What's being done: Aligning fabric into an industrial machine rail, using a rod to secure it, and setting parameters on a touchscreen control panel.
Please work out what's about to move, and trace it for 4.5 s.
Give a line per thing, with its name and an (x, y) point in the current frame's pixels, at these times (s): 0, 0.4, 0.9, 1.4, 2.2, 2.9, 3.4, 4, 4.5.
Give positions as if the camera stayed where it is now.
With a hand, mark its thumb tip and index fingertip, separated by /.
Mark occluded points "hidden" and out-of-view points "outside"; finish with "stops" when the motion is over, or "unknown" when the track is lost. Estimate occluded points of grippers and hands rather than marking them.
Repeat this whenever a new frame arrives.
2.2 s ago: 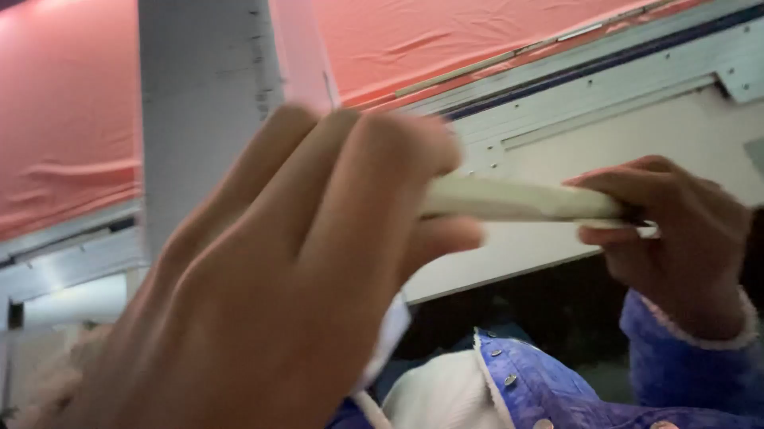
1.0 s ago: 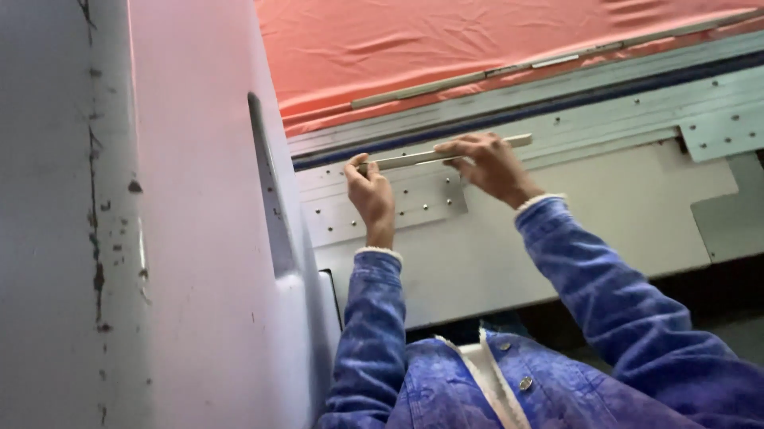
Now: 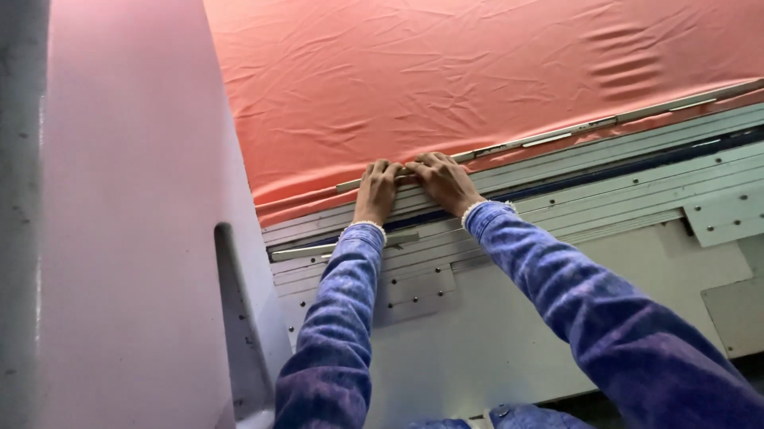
cream fabric clamp strip: (403, 172) (410, 171) (411, 179) (438, 217) (431, 222) stops
silvery fabric clamp strip: (543, 137) (543, 137) (543, 137) (550, 141) (545, 143) (552, 140) (566, 175) (551, 184) (551, 184)
left hand: (403, 178)/(401, 167) (403, 173)/(405, 167) (413, 187)/(410, 177) (468, 226)/(472, 206) (595, 134)/(594, 122) (616, 117)/(603, 121) (657, 163)/(638, 159) outside outside
right hand: (412, 174)/(408, 166) (419, 167)/(412, 164) (424, 183)/(417, 172) (561, 141)/(556, 133) (626, 124)/(621, 118) (645, 116)/(625, 114) (723, 101)/(710, 93) outside outside

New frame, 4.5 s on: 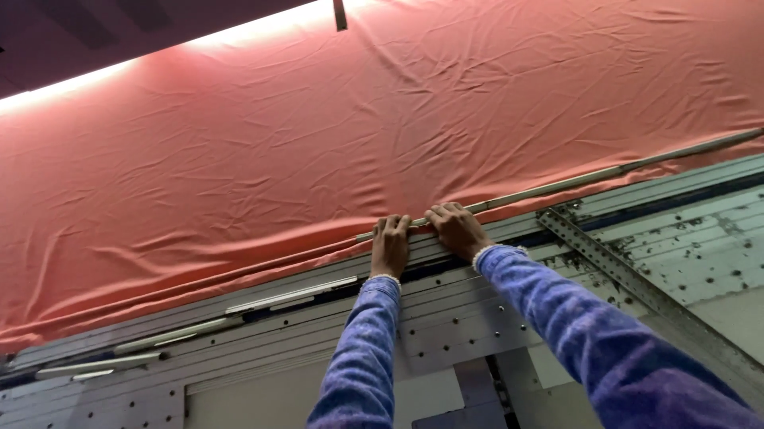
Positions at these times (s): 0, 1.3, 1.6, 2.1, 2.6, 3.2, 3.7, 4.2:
cream fabric clamp strip: (420, 222) (435, 257) stops
cream fabric clamp strip: (555, 187) (545, 189) (547, 189) (548, 187) (562, 183) (617, 196) (731, 207) (745, 216)
worn grey fabric clamp strip: (686, 150) (686, 150) (686, 150) (686, 150) (686, 150) (686, 150) (696, 148) (705, 151)
left hand: (414, 227)/(408, 225) (572, 181)/(565, 187) (570, 185)/(566, 187) (572, 181)/(567, 187) (592, 173)/(582, 176) (651, 224)/(652, 210) outside outside
right hand: (434, 221)/(426, 217) (599, 186)/(597, 178) (601, 178)/(597, 177) (602, 190)/(601, 180) (611, 182)/(612, 176) outside/(760, 160) outside outside

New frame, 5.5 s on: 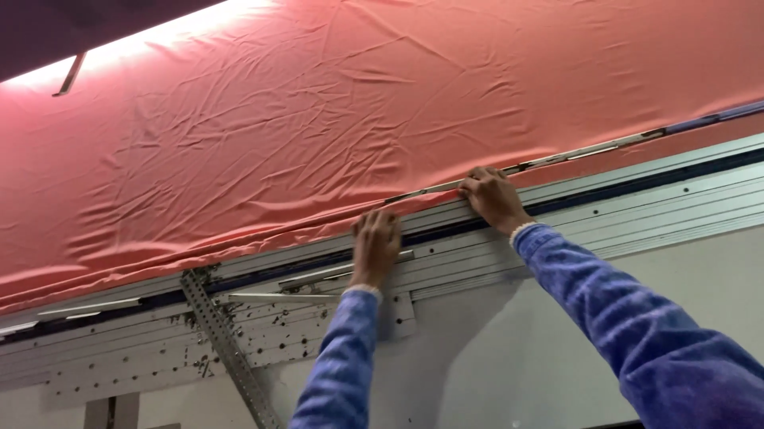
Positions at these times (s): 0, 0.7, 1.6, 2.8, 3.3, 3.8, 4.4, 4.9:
worn beige fabric clamp strip: (451, 186) (453, 186) (444, 184) (461, 224) stops
chipped white fabric clamp strip: (591, 150) (591, 150) (591, 150) (573, 150) (569, 151) (573, 140) (612, 180) (614, 183)
blue fabric clamp strip: (714, 119) (714, 119) (714, 119) (714, 119) (714, 119) (714, 119) (714, 119) (726, 109)
left hand: (398, 226)/(397, 220) (444, 188)/(441, 186) (434, 187)/(435, 183) (586, 157)/(574, 166) (635, 122)/(631, 120) (620, 112)/(621, 113) (706, 163)/(695, 150) outside
right hand: (457, 191)/(461, 188) (463, 183)/(466, 183) (451, 179)/(454, 179) (650, 133)/(646, 124) (665, 120)/(647, 114) (659, 109)/(640, 105) outside outside

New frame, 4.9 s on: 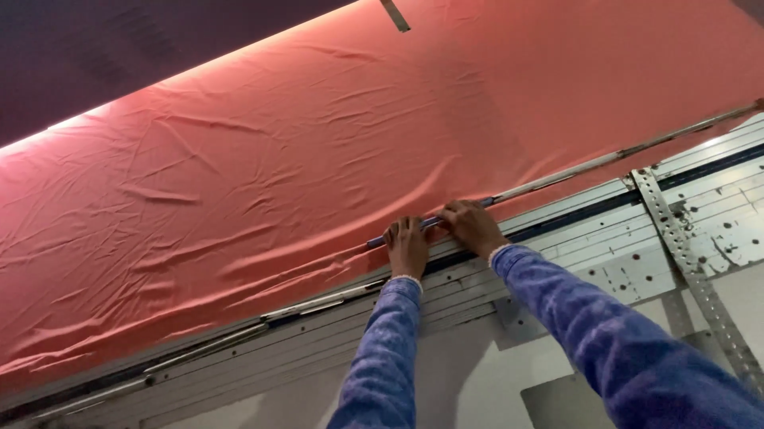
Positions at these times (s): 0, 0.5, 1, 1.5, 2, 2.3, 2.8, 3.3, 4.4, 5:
blue fabric clamp strip: (432, 222) (433, 220) (437, 224) (427, 268) (459, 262) stops
white fabric clamp strip: (559, 178) (559, 178) (559, 178) (559, 178) (559, 178) (559, 178) (559, 178) (557, 177) (536, 186) (539, 178)
left hand: (427, 228)/(419, 223) (430, 221)/(432, 213) (442, 219)/(427, 226) (502, 245)/(484, 249) (595, 252)/(563, 228) (589, 247)/(552, 225) (600, 211)/(594, 183) (603, 210)/(595, 183) (599, 178)/(591, 174) (594, 156)/(584, 167)
right hand: (437, 222)/(440, 217) (458, 212)/(450, 206) (491, 207)/(487, 202) (577, 228)/(577, 203) (636, 237)/(620, 208) (640, 237)/(624, 208) (628, 224)/(613, 201) (641, 176)/(625, 167) (626, 173)/(617, 171) (592, 169)/(588, 163)

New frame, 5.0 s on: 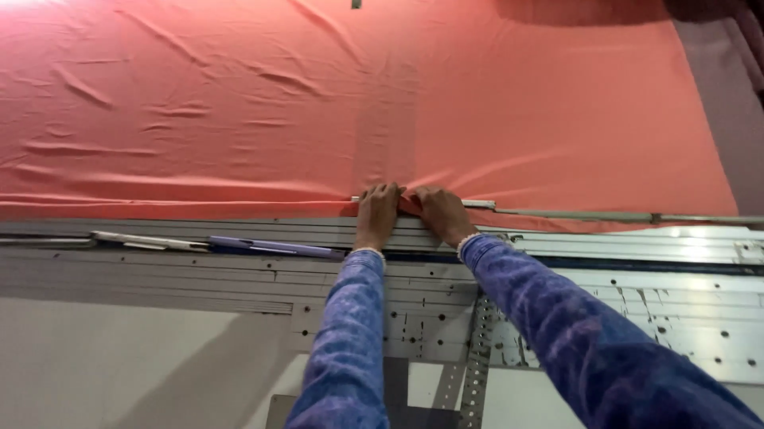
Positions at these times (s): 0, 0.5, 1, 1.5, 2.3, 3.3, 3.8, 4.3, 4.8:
white fabric clamp strip: (418, 200) (420, 250) (418, 258) (391, 254) (380, 260) stops
worn grey fabric clamp strip: (573, 216) (573, 216) (578, 210) (573, 210) (561, 213) (585, 265) stops
chipped cream fabric clamp strip: (710, 219) (710, 219) (710, 219) (710, 219) (710, 219) (753, 218) outside outside outside
left hand: (403, 189)/(396, 197) (414, 246)/(392, 243) (424, 260)/(415, 242) (508, 283)/(489, 258) (603, 208)/(608, 205) outside outside outside outside
right hand: (410, 204)/(417, 198) (532, 223)/(532, 223) (588, 220)/(587, 218) (607, 222)/(607, 214) (620, 221)/(612, 208) outside outside outside outside

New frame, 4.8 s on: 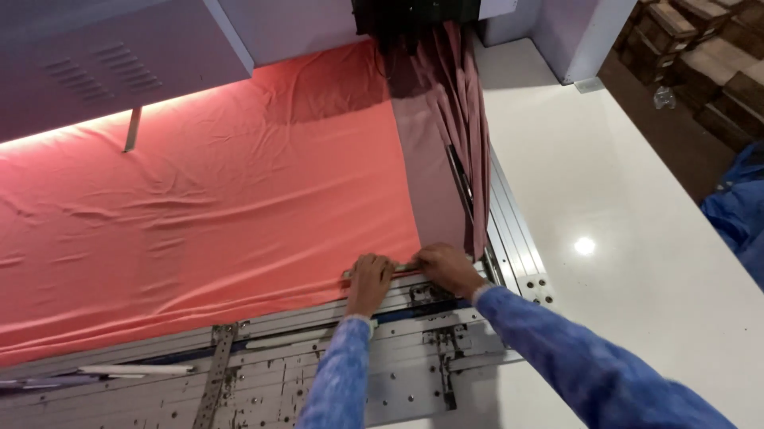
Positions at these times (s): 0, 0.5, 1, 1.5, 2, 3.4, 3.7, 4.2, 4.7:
chipped cream fabric clamp strip: (403, 267) (396, 293) (396, 293) (396, 293) (396, 293) (396, 293) (396, 293) (396, 293) hidden
black fabric clamp strip: (461, 181) (461, 181) (461, 180) (465, 181) (470, 193) (496, 258) (587, 328) (743, 338) outside
left hand: (390, 263)/(389, 270) (452, 255)/(445, 264) (481, 179)/(469, 192) (487, 169)/(472, 182) (479, 175)/(478, 181) (596, 298)/(578, 276) (738, 377)/(684, 351) outside outside
right hand: (420, 268)/(416, 263) (477, 209)/(497, 213) (482, 189)/(490, 191) (493, 180)/(502, 179) (498, 181)/(494, 183) (578, 298)/(578, 263) (743, 403)/(735, 388) outside outside

